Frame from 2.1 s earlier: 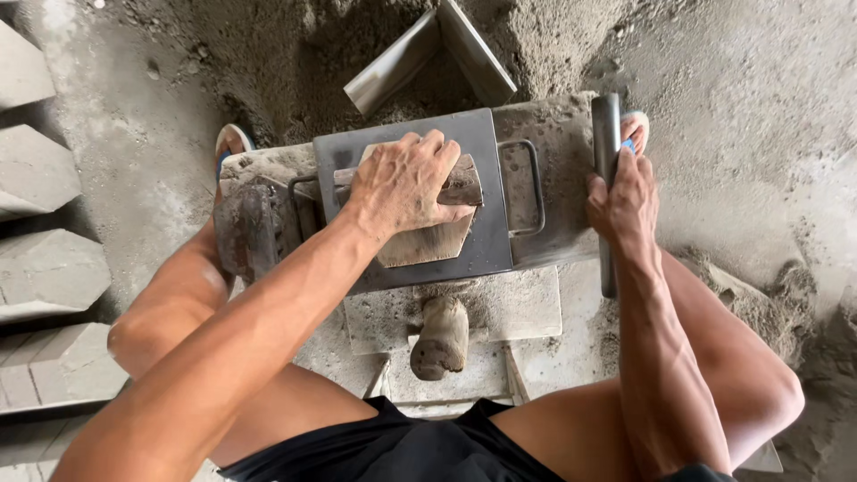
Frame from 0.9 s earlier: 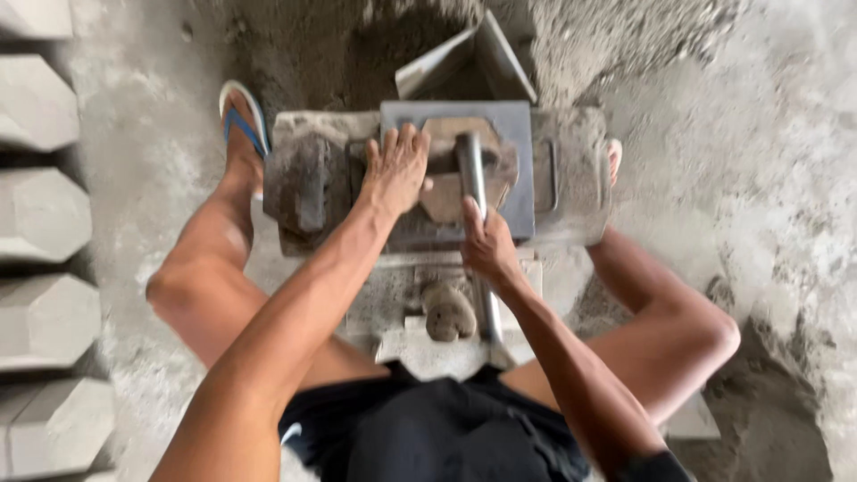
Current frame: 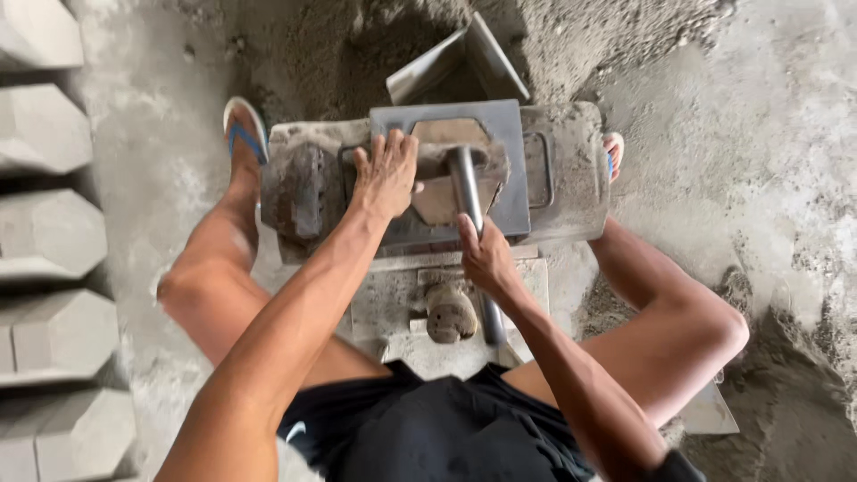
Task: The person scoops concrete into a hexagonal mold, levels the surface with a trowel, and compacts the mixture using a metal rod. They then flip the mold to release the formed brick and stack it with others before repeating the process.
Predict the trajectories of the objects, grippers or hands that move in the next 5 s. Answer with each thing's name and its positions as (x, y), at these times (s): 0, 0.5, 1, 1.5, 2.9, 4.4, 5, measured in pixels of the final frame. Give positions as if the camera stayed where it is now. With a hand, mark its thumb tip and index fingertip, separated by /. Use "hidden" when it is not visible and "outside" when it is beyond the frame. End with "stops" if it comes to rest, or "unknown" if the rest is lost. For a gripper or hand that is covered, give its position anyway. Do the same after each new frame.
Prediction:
steel rod: (477, 248) (522, 242) (534, 197) (521, 179) stops
light brown hexagonal tamper: (449, 169) (450, 172) (450, 171) (399, 168) (280, 309) stops
flat rectangular metal trowel plate: (707, 412) (707, 412) (707, 412) (707, 412) hidden (574, 343) (680, 390)
left hand: (418, 193)/(406, 156) (433, 194)/(421, 149) (474, 191)/(461, 149) (419, 176)/(400, 125) (349, 193)/(319, 157) (769, 367)/(746, 363) (842, 382)/(816, 376)
right hand: (466, 212)/(461, 236) (528, 218)/(509, 237) (547, 208)/(556, 197) (446, 162)/(433, 128) (453, 204)/(480, 174) (564, 349)/(557, 354) (657, 385)/(653, 395)

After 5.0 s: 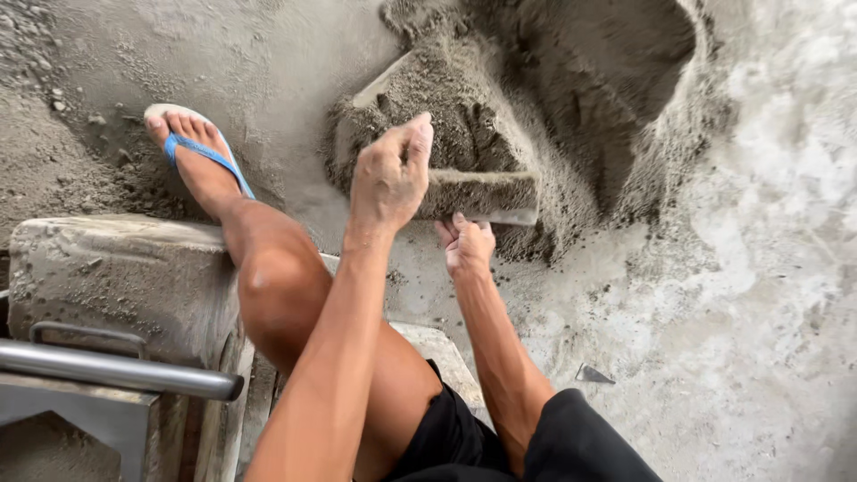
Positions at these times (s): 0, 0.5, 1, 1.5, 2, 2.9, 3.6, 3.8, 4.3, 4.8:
flat rectangular metal trowel plate: (462, 198) (49, 177) outside outside outside outside outside outside outside (325, 175)
left hand: (419, 118)/(428, 115) outside outside outside outside outside outside outside outside (251, 185)/(256, 169)
right hand: (457, 209)/(470, 214) (209, 171)/(232, 176) outside outside outside outside outside/(5, 462) (4, 432)/(20, 388) outside/(16, 416) (372, 103)/(368, 50)

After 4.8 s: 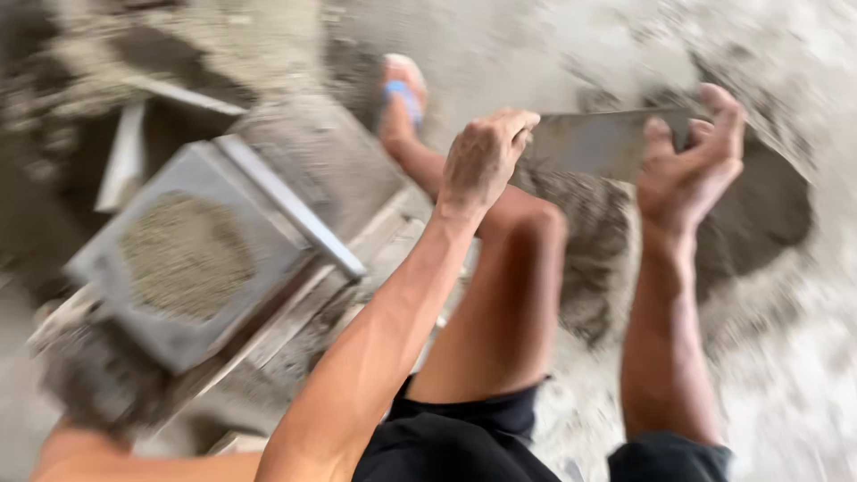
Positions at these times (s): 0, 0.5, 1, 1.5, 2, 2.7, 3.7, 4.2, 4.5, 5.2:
steel rod: (292, 205) (292, 205) (292, 205) (292, 205) (292, 205) (284, 210) (221, 219) (165, 296) (63, 257) (165, 301)
dark metal hexagonal press lid: (104, 378) (104, 378) (104, 378) (105, 382) (88, 402) (193, 262) (203, 262) (183, 269) (178, 271) (188, 266)
flat rectangular metal trowel plate: (609, 145) (593, 192) (581, 228) stops
left hand: (506, 135)/(522, 126) (611, 158)/(614, 160) (197, 191)/(208, 178) (40, 398)/outside (19, 398)/outside (162, 268)/(129, 249) (185, 261)/(128, 215) (177, 354)/(45, 320) (178, 349)/(39, 322) (183, 343)/(37, 325)
right hand: (651, 119)/(687, 87) (641, 178)/(649, 161) (253, 183)/(250, 170) (17, 408)/(1, 399) (22, 371)/outside (265, 210)/(278, 199) (133, 227)/(152, 191) (26, 334)/(94, 333) outside/(22, 326) (34, 335)/(103, 343)

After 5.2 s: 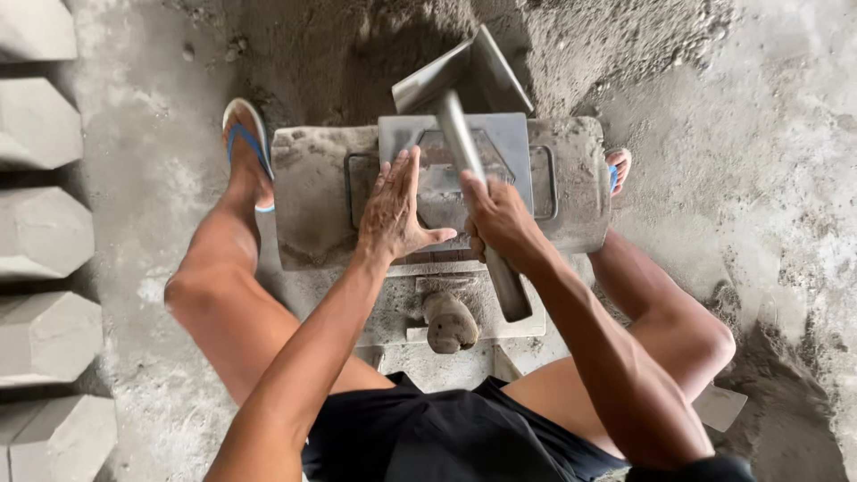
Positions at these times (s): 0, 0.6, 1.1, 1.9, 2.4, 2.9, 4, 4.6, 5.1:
steel rod: (482, 204) (499, 170) (490, 178) (479, 218) (478, 221) (475, 222) (475, 220) (471, 198) (470, 223)
right hand: (470, 169)/(464, 201) (495, 142)/(482, 163) (482, 182)/(485, 199) (468, 215)/(474, 236) (469, 221)/(475, 241) (475, 224)/(476, 246) (473, 215)/(477, 240) (474, 215)/(478, 210) (460, 233)/(471, 253)

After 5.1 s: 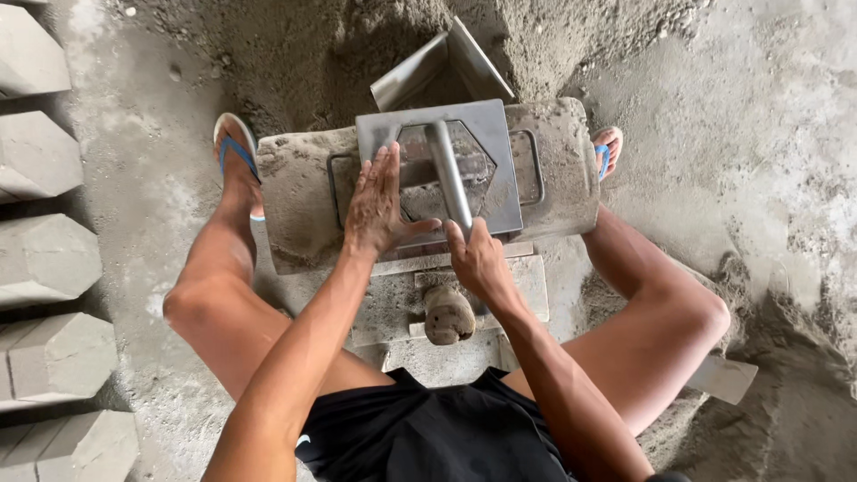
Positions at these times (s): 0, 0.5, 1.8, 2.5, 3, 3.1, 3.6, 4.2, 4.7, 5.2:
steel rod: (459, 218) (451, 216) (591, 169) stops
dark metal hexagonal press lid: (437, 170) (438, 181) (445, 178) (434, 157) (459, 311) (464, 334) (473, 365) (470, 339) (466, 345) (300, 215)
steel hexagonal mold with handles: (438, 173) (438, 173) (438, 173) (435, 158) (459, 304) (464, 325) (456, 294) (445, 291) stops
left hand: (445, 235)/(397, 152) (447, 231)/(398, 150) (367, 129)/(370, 131) (331, 133)/(343, 151) (352, 266)/(362, 287) (356, 287)/(366, 309) (380, 283)/(387, 297) (475, 350)/(459, 319) (483, 370)/(464, 333) (336, 217)/(303, 213)
right hand: (442, 226)/(457, 246) (433, 217)/(449, 247) (579, 163)/(601, 146) (517, 118)/(511, 121) (546, 243)/(539, 243) (550, 266)/(543, 263) (521, 269)/(516, 268) (496, 347)/(487, 316) (485, 359)/(477, 334) (327, 201)/(307, 205)

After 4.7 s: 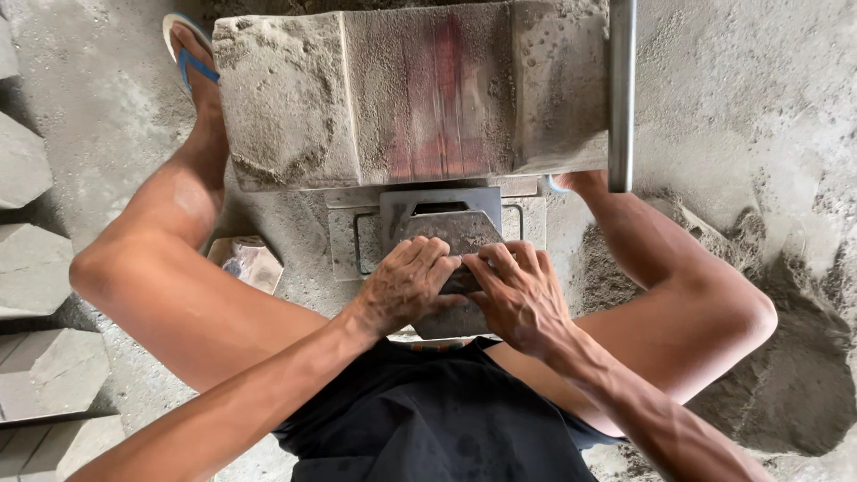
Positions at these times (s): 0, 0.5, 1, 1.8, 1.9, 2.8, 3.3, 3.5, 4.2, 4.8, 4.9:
dark metal hexagonal press lid: (455, 273) (262, 101) (241, 106) (261, 98) (261, 98) hidden hidden hidden hidden hidden hidden
hexagonal concrete brick: (455, 249) (455, 249) (455, 249) (452, 254) (455, 240) hidden hidden hidden hidden outside outside
left hand: (472, 301)/(453, 258) (305, 104)/(265, 98) (257, 88)/(214, 92) (362, 206)/(405, 201) (358, 189)/(402, 183) unknown
right hand: (475, 289)/(469, 260) (296, 85)/(270, 88) (289, 73)/(250, 39) (538, 203)/(487, 200) (538, 183)/(487, 181) unknown

